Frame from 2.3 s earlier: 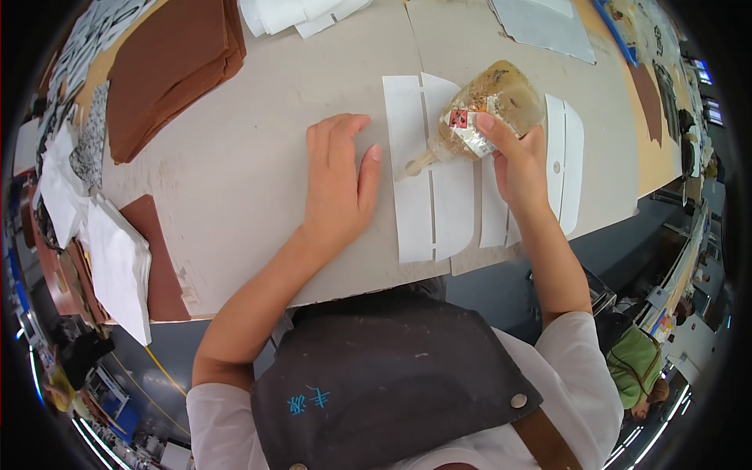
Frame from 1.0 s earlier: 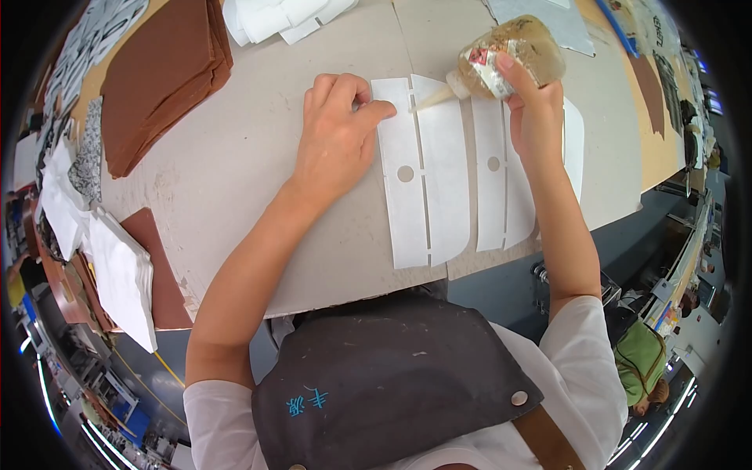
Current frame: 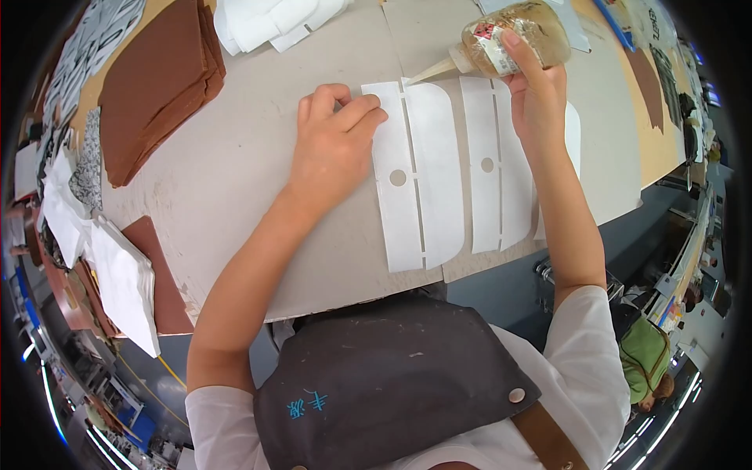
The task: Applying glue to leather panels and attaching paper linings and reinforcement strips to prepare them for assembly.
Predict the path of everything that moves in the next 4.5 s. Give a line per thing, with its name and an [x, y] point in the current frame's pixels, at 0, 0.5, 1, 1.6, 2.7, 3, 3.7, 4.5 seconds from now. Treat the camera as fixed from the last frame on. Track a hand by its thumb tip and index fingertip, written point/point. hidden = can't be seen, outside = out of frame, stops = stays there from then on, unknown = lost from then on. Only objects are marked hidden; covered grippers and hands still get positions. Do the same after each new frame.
translucent glue bottle: [511, 42] [501, 109] [531, 168] [544, 60] [573, 73] [565, 76] [555, 186] [567, 92]
left hand: [358, 126]/[379, 116] [359, 122]/[378, 113] [353, 121]/[375, 111] [344, 129]/[370, 116] [340, 128]/[364, 117] [339, 129]/[363, 116] [334, 122]/[359, 110] [336, 127]/[360, 117]
right hand: [508, 35]/[505, 20] [499, 108]/[497, 83] [535, 171]/[527, 133] [550, 51]/[544, 39] [575, 65]/[575, 51] [565, 69]/[562, 54] [559, 182]/[557, 152] [571, 83]/[567, 70]

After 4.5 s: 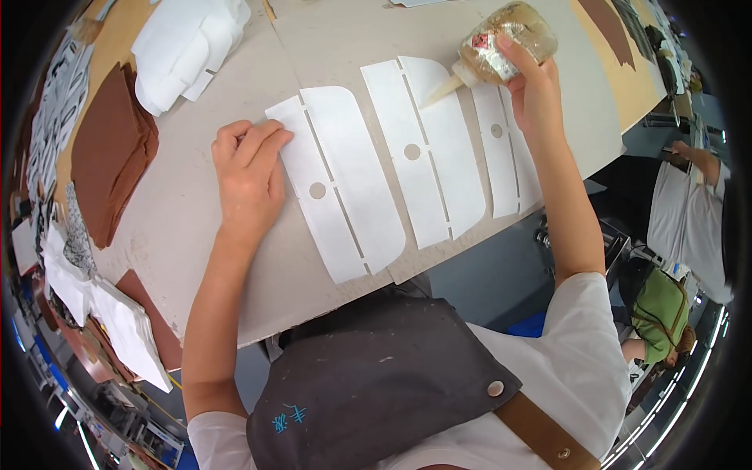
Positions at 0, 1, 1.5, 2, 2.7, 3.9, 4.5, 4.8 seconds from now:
translucent glue bottle: [503, 48] [548, 37] [544, 63] [555, 136] [562, 42] [588, 102] [562, 51] [571, 95]
left hand: [269, 152]/[286, 137] [257, 162]/[276, 142] [251, 161]/[273, 141] [252, 154]/[271, 136] stops
right hand: [503, 37]/[499, 24] [550, 29]/[547, 18] [546, 53]/[539, 42] [555, 134]/[551, 109] [564, 34]/[568, 21] [597, 97]/[584, 80] [558, 40]/[561, 31] [571, 86]/[568, 71]

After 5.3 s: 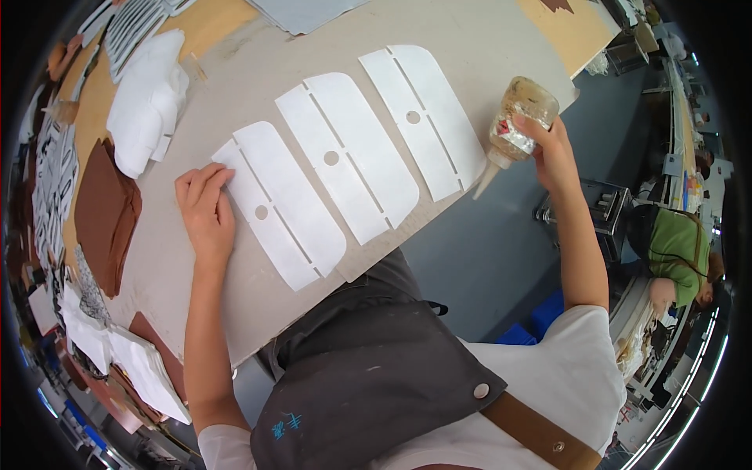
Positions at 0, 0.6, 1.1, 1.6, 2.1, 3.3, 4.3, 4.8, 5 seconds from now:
translucent glue bottle: [521, 122] [361, 81] [310, 107] [221, 129] [127, 226] [122, 246] [164, 287] [176, 320] [174, 327]
brown leather panel: [100, 215] [106, 208] [100, 208] [174, 286] [177, 295] stops
left hand: [215, 191]/[226, 172] [128, 223]/[119, 216] [114, 223]/[113, 220] [240, 309]/[227, 301] [231, 336]/[204, 325] [230, 338]/[209, 330] [195, 366]/[182, 354] [206, 357]/[194, 347] [210, 349]/[204, 335]
right hand: [516, 114]/[515, 98] [373, 57]/[349, 53] [309, 84]/[305, 78] [203, 114]/[213, 99] [114, 232]/[122, 210] [117, 253]/[116, 234] [163, 305]/[157, 265] [188, 347]/[158, 287] [195, 353]/[151, 294]

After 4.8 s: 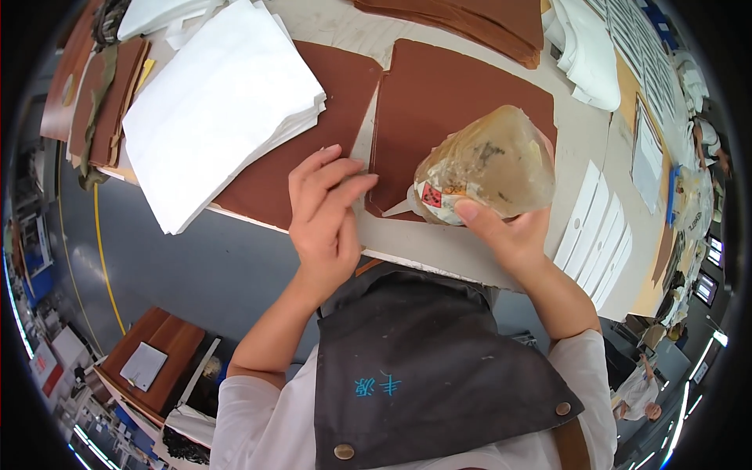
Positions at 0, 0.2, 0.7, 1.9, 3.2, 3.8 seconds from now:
translucent glue bottle: [484, 170] [499, 183] [568, 212] [570, 59] [581, 64] [510, 29]
left hand: [347, 199]/[367, 179] [369, 200]/[394, 185] [368, 197]/[393, 185] [404, 209]/[412, 179] [399, 210]/[401, 185] [400, 211]/[404, 184]
right hand: [454, 203]/[498, 122] [463, 223]/[520, 131] [538, 236]/[588, 177] [564, 62]/[571, 36] [547, 66]/[578, 36] [473, 31]/outside

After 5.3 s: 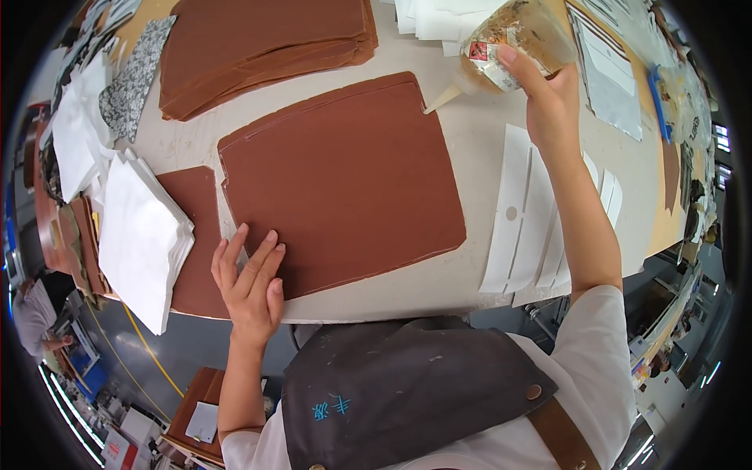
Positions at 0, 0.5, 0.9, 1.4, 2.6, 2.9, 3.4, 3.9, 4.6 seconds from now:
translucent glue bottle: [512, 49] [531, 96] [538, 153] [537, 55] [509, 63] stops
white paper lining sheet: [140, 239] [140, 239] [140, 239] [140, 239] [135, 248] [132, 248] [145, 244] [145, 248] [114, 253]
left hand: [275, 274]/[277, 248] [267, 271]/[272, 244] [264, 264]/[271, 237] [267, 264]/[270, 239] [194, 244]/[185, 235] [185, 240]/[175, 233] [153, 295]/[146, 285] [121, 287]/[111, 286] [125, 331]/[118, 323]
right hand: [499, 51]/[503, 21] [527, 96]/[525, 68] [532, 157]/[532, 122] [542, 77]/[550, 16] [203, 229]/[190, 206] [195, 234]/[173, 207] [165, 190]/[174, 178] [154, 171]/[148, 162] [135, 164]/[137, 169]

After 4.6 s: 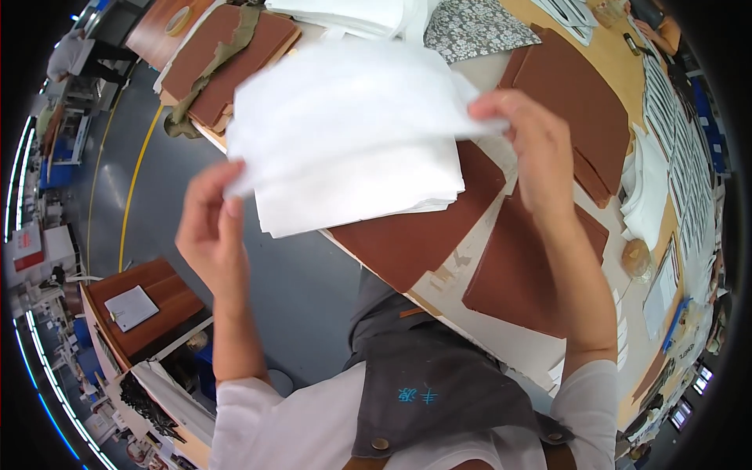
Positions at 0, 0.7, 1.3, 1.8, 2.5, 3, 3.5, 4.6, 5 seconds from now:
white paper lining sheet: [350, 115] [505, 250] [560, 241] stops
left hand: [234, 190]/[232, 171] [402, 239]/[412, 225] [501, 217]/[503, 195] [500, 221]/[500, 200] [488, 218]/[491, 196] [486, 219]/[489, 196] [484, 227]/[488, 209] [491, 195]/[500, 179] [489, 195]/[494, 178]
right hand: [494, 106]/[477, 105] [555, 256]/[561, 239] [590, 266]/[596, 252] [586, 269]/[594, 258] [586, 271]/[589, 262] [586, 272]/[589, 263] [590, 273]/[593, 265] [598, 259]/[598, 243] [594, 255]/[599, 243]

